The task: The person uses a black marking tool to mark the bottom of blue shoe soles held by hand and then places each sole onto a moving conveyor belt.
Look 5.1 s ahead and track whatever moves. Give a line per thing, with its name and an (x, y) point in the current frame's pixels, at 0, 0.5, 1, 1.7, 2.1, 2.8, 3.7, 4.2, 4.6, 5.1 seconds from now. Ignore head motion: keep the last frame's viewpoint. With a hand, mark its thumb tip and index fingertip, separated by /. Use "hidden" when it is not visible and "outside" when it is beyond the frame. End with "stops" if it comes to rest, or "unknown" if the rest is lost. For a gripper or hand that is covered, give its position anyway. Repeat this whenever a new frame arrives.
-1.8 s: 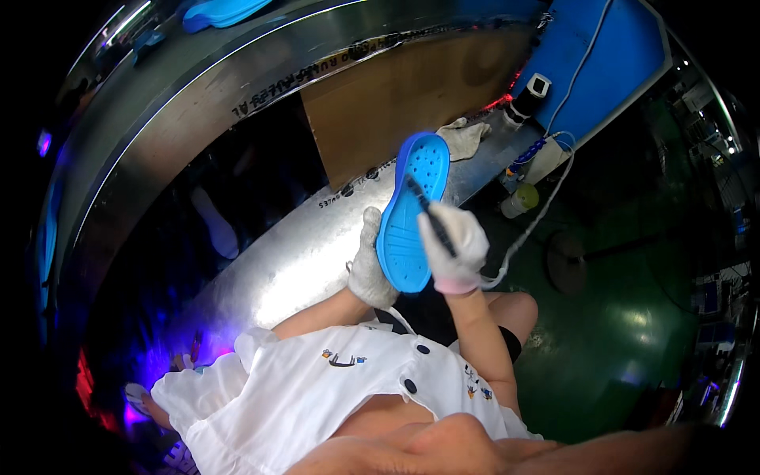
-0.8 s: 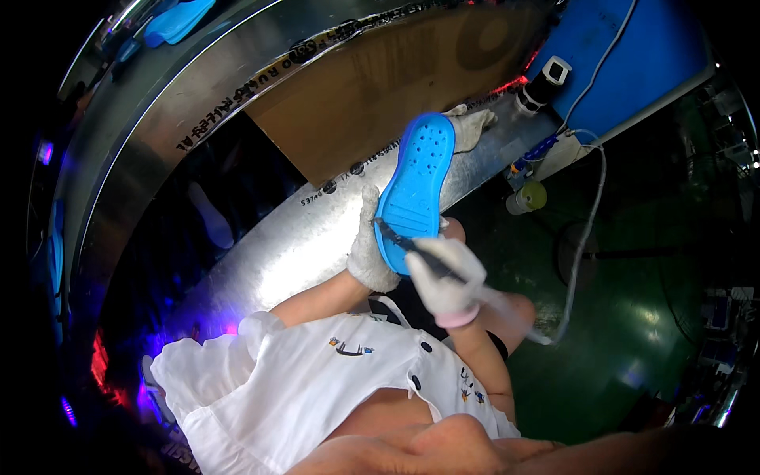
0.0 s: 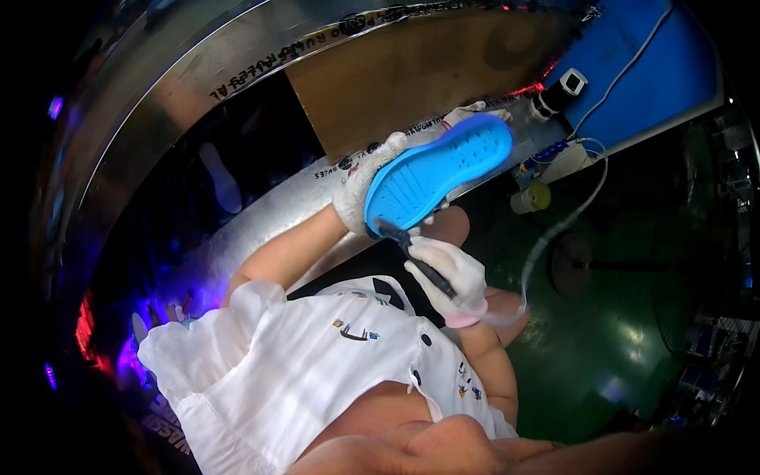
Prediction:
black brush tool with tube: (418, 260) (400, 263) (415, 259) (452, 254) (426, 276) (427, 227) (477, 223) (470, 223) (438, 188) (424, 224)
blue shoe sole: (436, 173) (434, 203) (420, 201) (398, 181) (366, 165) (148, 34) stops
blue shoe sole: hidden hidden hidden hidden hidden (45, 204) (263, 141) (373, 181) (400, 190) (392, 188)
left hand: (392, 131)/(445, 162) (419, 163)/(434, 173) (411, 165)/(433, 157) (372, 136)/(388, 154) (303, 119)/(349, 129) (88, 127)/(87, 111) (296, 263)/(292, 240) (337, 181)/(381, 195) (368, 182)/(415, 204) (359, 185)/(413, 194)
right hand: (418, 257)/(421, 242) (402, 258)/(398, 245) (413, 259)/(408, 246) (432, 262)/(429, 249) (423, 273)/(423, 259) (419, 239)/(426, 221) (465, 224)/(474, 212) (478, 225)/(478, 217) (427, 194)/(433, 192) (405, 222)/(412, 212)

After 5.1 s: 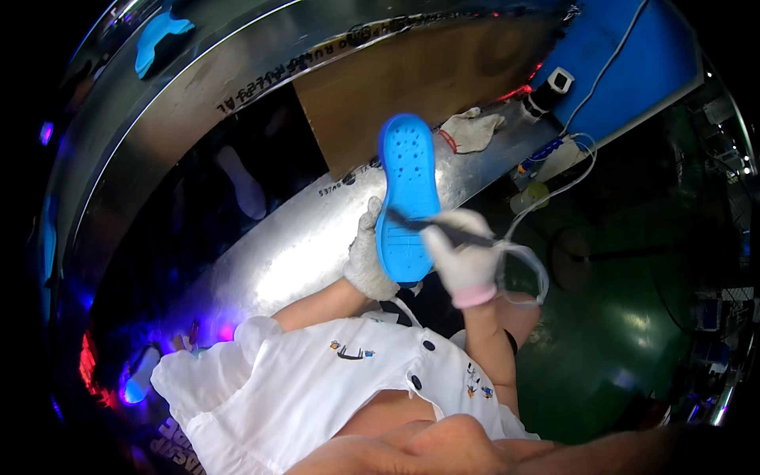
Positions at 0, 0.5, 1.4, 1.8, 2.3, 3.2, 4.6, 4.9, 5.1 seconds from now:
black brush tool with tube: (442, 230) (407, 282) (420, 278) (447, 258) (472, 252) (456, 276) (486, 221) (486, 217) (481, 224)
blue shoe sole: (407, 198) (405, 177) (428, 215) (427, 201) (414, 191) (290, 152) (199, 11) stops
left hand: (370, 199)/(424, 204) (356, 169)/(421, 177) (398, 200)/(424, 182) (389, 225)/(423, 169) (378, 182)/(412, 168) (199, 150)/(299, 135) (373, 264)/(371, 255) (337, 199)/(367, 194) (352, 186)/(400, 196)
right hand: (422, 231)/(429, 220) (404, 266)/(411, 253) (419, 278)/(414, 264) (441, 265)/(439, 252) (460, 260)/(459, 246) (431, 286)/(446, 267) (484, 223)/(488, 214) (497, 217)/(494, 212) (487, 220)/(483, 216)

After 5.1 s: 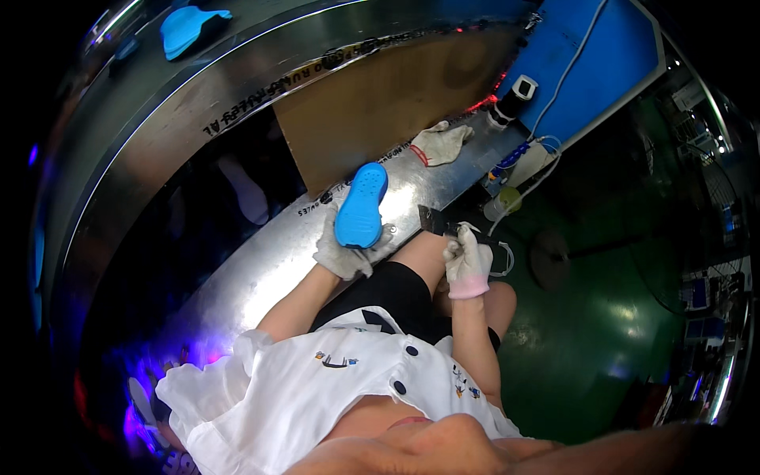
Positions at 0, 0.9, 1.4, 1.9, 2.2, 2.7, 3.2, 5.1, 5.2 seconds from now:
black brush tool with tube: (456, 230) (427, 232) (410, 252) (381, 278) (381, 285) (391, 290) (394, 299) (400, 261) (401, 260)
blue shoe sole: (361, 207) (390, 212) (374, 196) (394, 191) (406, 233) (402, 232) (394, 218) (146, 65) (146, 65)
left hand: (330, 204)/(377, 211) (333, 213)/(403, 211) (322, 192)/(388, 189) (338, 155)/(400, 178) (368, 188)/(390, 195) (378, 194)/(401, 189) (358, 199)/(388, 165) (42, 244)/(39, 244) unknown
right hand: (461, 226)/(457, 223) (404, 238)/(410, 230) (394, 257)/(402, 242) (380, 274)/(383, 257) (378, 287)/(374, 273) (394, 287)/(386, 273) (403, 288)/(391, 277) (391, 269)/(395, 250) (392, 269)/(396, 250)

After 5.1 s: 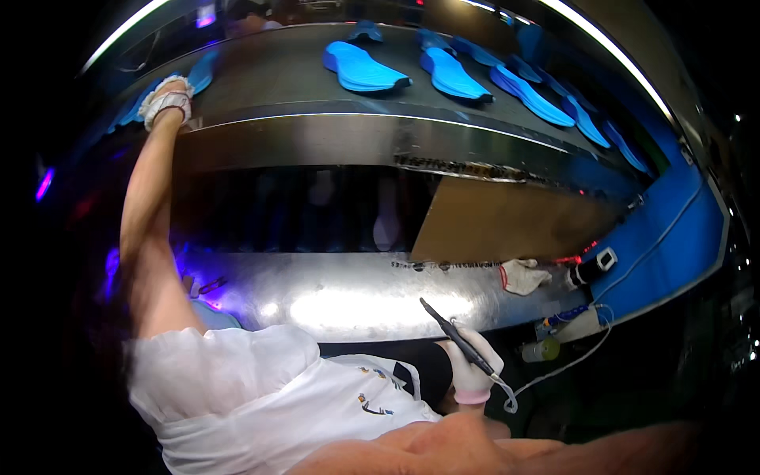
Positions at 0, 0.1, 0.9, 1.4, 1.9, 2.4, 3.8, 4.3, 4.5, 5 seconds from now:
black brush tool with tube: (458, 340) (459, 340) (514, 348) (495, 343) (490, 318) (464, 342) (461, 348) (451, 348) (460, 354) (457, 364)
blue shoe sole: (164, 95) (164, 94) (432, 300) (433, 300) (458, 304) (455, 292) (466, 322) (467, 316) (460, 311) (456, 308)
left hand: (179, 93)/(174, 89) (185, 86)/(179, 84) (411, 336)/(412, 326) (422, 282)/(452, 313) (437, 280)/(468, 304) (439, 265)/(480, 294) (444, 315)/(483, 302) (459, 295)/(487, 293) (427, 314)/(475, 292) (444, 294)/(476, 285)
right hand: (447, 342)/(460, 330) (448, 342)/(460, 330) (518, 348)/(521, 345) (501, 338)/(498, 336) (471, 315)/(478, 311) (456, 337)/(463, 329) (450, 354)/(454, 341) (443, 351)/(447, 339) (448, 351)/(456, 340) (453, 362)/(455, 350)

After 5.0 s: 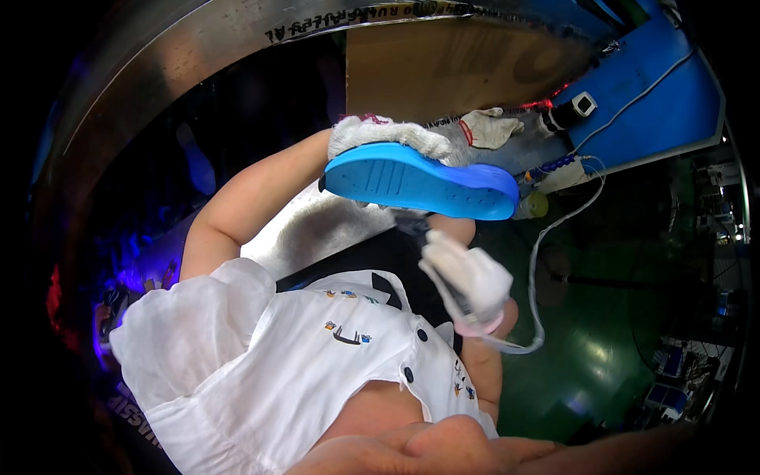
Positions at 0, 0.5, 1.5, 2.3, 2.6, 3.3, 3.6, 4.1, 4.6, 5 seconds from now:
black brush tool with tube: (437, 264) (468, 267) (445, 237) (495, 218) (489, 211) (447, 220) (452, 211) (415, 234) (431, 222) (399, 248)
blue shoe sole: (419, 183) (406, 166) outside stops
blue shoe sole: hidden hidden hidden (376, 170) (380, 163) (409, 166) (419, 174) (424, 162) (432, 158) (443, 197)
left hand: (397, 176)/(435, 152) (388, 126)/(402, 139) unknown
right hand: (432, 261)/(429, 248) (459, 256)/(463, 241) (430, 245)/(442, 226) (488, 217)/(493, 211) (499, 215)/(496, 209) (422, 212)/(432, 209) (435, 208)/(440, 199) (409, 232)/(415, 220) (418, 223)/(428, 212) (398, 254)/(396, 237)

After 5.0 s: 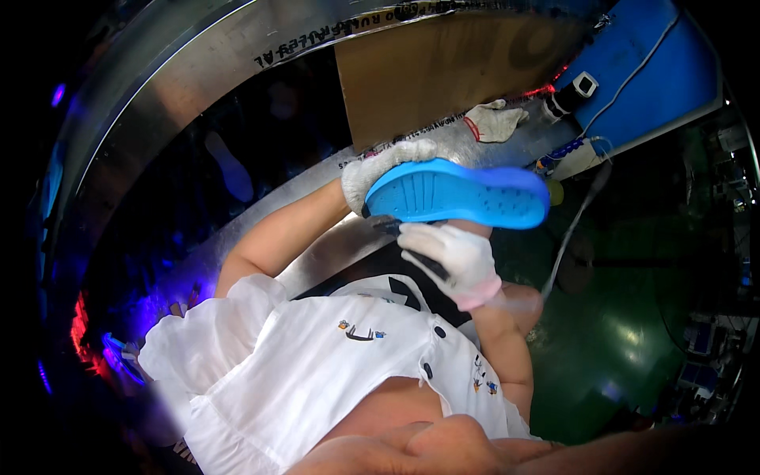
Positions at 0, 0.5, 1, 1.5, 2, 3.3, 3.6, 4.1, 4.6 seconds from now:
black brush tool with tube: (416, 252) (442, 241) (466, 235) (488, 228) (480, 246) (440, 232) (463, 224) (507, 213) (471, 207)
blue shoe sole: (456, 195) (453, 197) (445, 180) (432, 162) (323, 81) (178, 5) stops
left hand: (433, 137)/(453, 164) (437, 142)/(446, 172) (411, 135)/(438, 152) (389, 110)/(423, 137) (168, 99)/(311, 53) (46, 205)/(44, 208) (62, 147)/(58, 150) (390, 239)/(390, 226) (382, 163)/(427, 184)
right hand: (415, 258)/(412, 241) (436, 245)/(436, 232) (456, 241)/(457, 224) (476, 232)/(483, 216) (460, 257)/(478, 243) (430, 243)/(434, 224) (452, 229)/(459, 216) (511, 215)/(513, 209) (478, 204)/(478, 199)

